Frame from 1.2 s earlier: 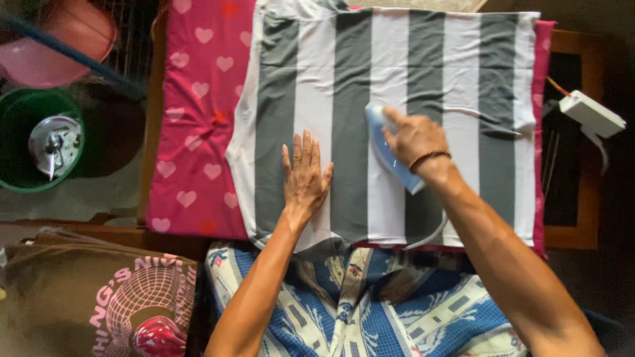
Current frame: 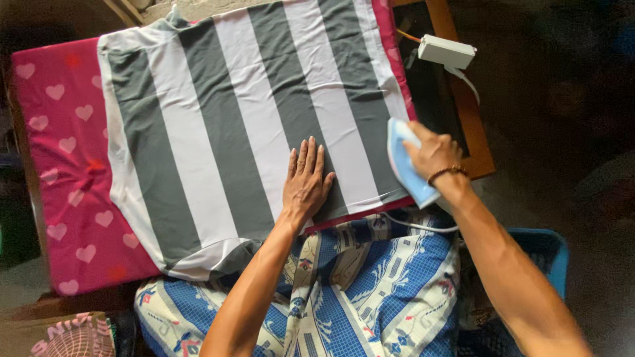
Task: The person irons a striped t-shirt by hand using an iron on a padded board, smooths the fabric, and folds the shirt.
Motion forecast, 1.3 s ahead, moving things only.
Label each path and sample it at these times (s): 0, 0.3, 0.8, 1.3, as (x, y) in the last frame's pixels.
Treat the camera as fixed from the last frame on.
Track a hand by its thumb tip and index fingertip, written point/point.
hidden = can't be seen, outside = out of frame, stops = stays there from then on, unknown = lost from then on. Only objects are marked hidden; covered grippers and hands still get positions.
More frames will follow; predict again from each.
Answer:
light blue clothes iron: (413, 163) (376, 169) (371, 105) (320, 68)
left hand: (332, 174)/(319, 147) (331, 166)/(317, 138) (288, 115)/(270, 88) (270, 118)/(251, 93)
right hand: (402, 142)/(406, 122) (369, 161)/(365, 139) (358, 88)/(359, 68) (311, 47)/(307, 28)

